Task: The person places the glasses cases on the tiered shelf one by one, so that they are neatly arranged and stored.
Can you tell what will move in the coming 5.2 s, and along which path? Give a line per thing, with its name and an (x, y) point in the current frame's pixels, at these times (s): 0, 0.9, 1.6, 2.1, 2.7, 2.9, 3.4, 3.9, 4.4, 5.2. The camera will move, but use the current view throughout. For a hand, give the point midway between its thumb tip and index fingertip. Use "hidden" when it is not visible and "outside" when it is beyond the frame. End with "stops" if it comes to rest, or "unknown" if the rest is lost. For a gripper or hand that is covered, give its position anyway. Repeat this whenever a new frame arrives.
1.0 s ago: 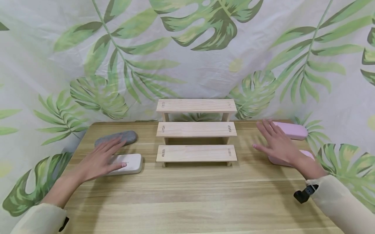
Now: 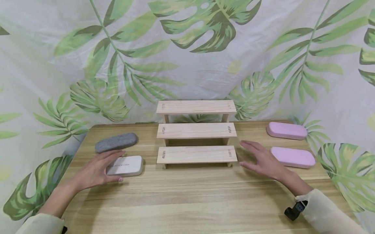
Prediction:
white glasses case: (121, 166) (121, 166) (122, 166) (122, 166) (120, 166) (119, 165) (117, 159) (118, 154) (122, 146) (129, 135)
left hand: (119, 166) (120, 167) (122, 165) (122, 166) (121, 166) (120, 165) (118, 159) (118, 154) (122, 146) (128, 136)
right hand: (233, 152) (226, 156) stops

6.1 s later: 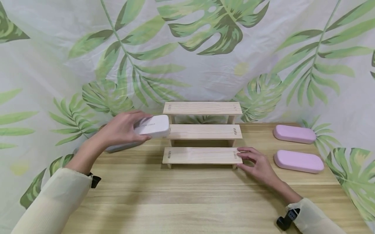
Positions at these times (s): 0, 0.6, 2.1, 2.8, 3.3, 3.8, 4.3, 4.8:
white glasses case: (147, 127) (157, 121) (177, 111) (187, 107) (197, 106) (207, 105) (213, 104) (217, 105)
left hand: (145, 127) (155, 120) (175, 111) (186, 108) (196, 106) (206, 105) (211, 105) (216, 105)

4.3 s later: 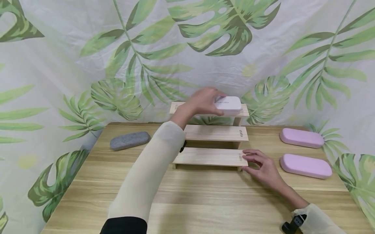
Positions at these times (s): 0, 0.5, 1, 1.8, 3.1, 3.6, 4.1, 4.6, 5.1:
white glasses case: (220, 105) (224, 106) (230, 107) (235, 107) stops
left hand: (218, 105) (223, 106) (228, 107) (234, 107) (229, 104) (224, 103) (213, 102) (198, 103) (179, 105)

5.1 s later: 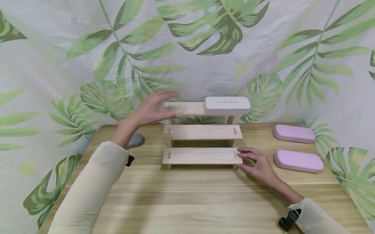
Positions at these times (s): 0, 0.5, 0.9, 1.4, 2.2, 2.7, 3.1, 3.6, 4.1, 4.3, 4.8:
left hand: (172, 106) (157, 108) (143, 111) (132, 117) (126, 128) (126, 134) (124, 137) (125, 140) stops

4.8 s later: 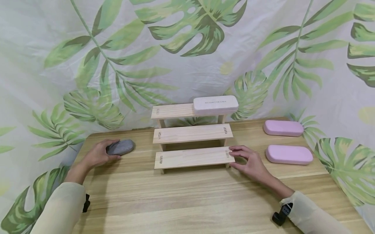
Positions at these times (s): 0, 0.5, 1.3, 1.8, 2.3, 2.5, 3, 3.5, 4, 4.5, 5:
gray felt glasses case: (114, 149) (114, 149) (113, 147) (111, 146) (109, 146) (110, 144) (111, 141) (113, 139) (114, 138) (116, 135) (118, 131)
left hand: (116, 148) (115, 148) (114, 147) (112, 146) (110, 144) (110, 143) (110, 140) (113, 138) (113, 137) (115, 134) (117, 131)

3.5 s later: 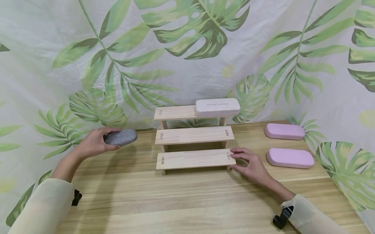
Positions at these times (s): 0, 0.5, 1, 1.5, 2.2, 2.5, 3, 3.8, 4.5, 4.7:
gray felt glasses case: (117, 138) (117, 137) (120, 135) (122, 131) (131, 126) (133, 124) (138, 120) (144, 116) (153, 112) (154, 112)
left hand: (116, 138) (116, 137) (118, 134) (121, 131) (128, 126) (130, 124) (134, 120) (142, 116) (150, 113) (151, 113)

